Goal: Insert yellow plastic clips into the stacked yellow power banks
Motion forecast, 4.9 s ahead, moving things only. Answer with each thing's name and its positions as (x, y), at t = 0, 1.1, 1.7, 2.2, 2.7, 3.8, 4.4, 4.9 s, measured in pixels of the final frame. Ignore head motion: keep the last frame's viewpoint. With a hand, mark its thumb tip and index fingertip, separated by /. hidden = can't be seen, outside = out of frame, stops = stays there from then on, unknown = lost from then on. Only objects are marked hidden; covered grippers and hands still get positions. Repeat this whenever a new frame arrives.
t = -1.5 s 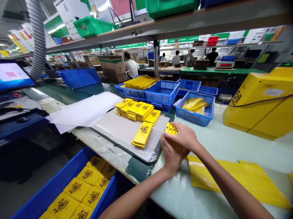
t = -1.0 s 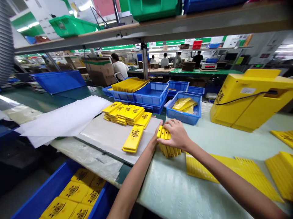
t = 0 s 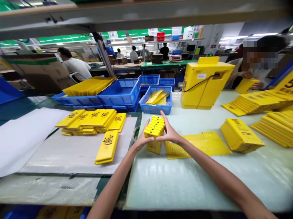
stack of yellow power banks: (155, 129) (154, 139) (150, 141) (150, 141) (150, 140) (157, 138) (159, 138) (160, 138)
bunch of thin yellow plastic strips: hidden hidden (213, 132) (209, 148) (209, 148) (181, 123) (157, 128) (156, 129)
left hand: (154, 140)/(154, 122) (163, 149)/(149, 130) (158, 150)/(153, 142) (158, 151)/(154, 140) (158, 150)/(150, 136) (164, 151)/(148, 126) (167, 152)/(148, 128) (168, 153)/(148, 128)
right hand: (154, 143)/(159, 112) (168, 140)/(166, 138) (193, 130)/(190, 131) (204, 142)/(203, 141) (204, 139)/(204, 141) (180, 120)/(185, 121) (151, 120)/(158, 123) (151, 120)/(158, 123)

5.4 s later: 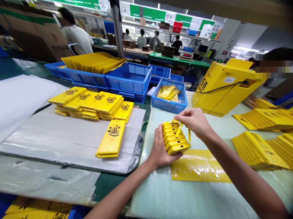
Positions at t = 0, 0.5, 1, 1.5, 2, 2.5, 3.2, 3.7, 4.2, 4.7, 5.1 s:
stack of yellow power banks: (175, 138) (175, 138) (176, 138) (176, 138) (175, 138) (175, 138) (175, 138) (172, 135) (169, 135) (170, 135) (173, 137)
bunch of thin yellow plastic strips: (180, 128) (185, 129) (184, 125) (186, 130) (184, 123) (174, 128) (173, 129) hidden hidden hidden hidden
bunch of thin yellow plastic strips: hidden hidden hidden hidden hidden hidden hidden (219, 155) (225, 158) (258, 144) (190, 134)
left hand: (182, 155)/(162, 124) (182, 156)/(162, 124) (182, 156)/(163, 124) (181, 155)/(163, 124) (182, 155)/(164, 123) (182, 156)/(163, 124) (181, 155)/(163, 123) (179, 150)/(161, 121) (177, 149)/(161, 120) (179, 151)/(161, 122) (180, 155)/(162, 123)
right hand: (174, 117)/(177, 121) (180, 122)/(183, 124) (177, 121)/(180, 120) (174, 124)/(174, 122) (186, 118)/(188, 114) (175, 123)/(175, 120) (175, 126)/(175, 122) (219, 135)/(216, 135) (224, 151)/(223, 151) (261, 143)/(265, 145) (188, 131)/(193, 134)

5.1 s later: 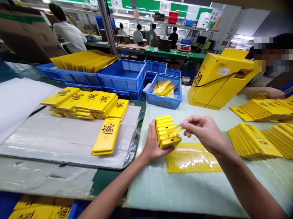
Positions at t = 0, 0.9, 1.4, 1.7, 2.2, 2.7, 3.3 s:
bunch of thin yellow plastic strips: (178, 129) (169, 130) (172, 130) (173, 130) (177, 133) (172, 124) (171, 129)
right hand: (176, 126)/(183, 129) (170, 128)/(176, 130) (172, 126)/(175, 129) (172, 127)/(175, 130) (172, 129)/(174, 132) (169, 120)/(178, 119) (166, 127)/(172, 125)

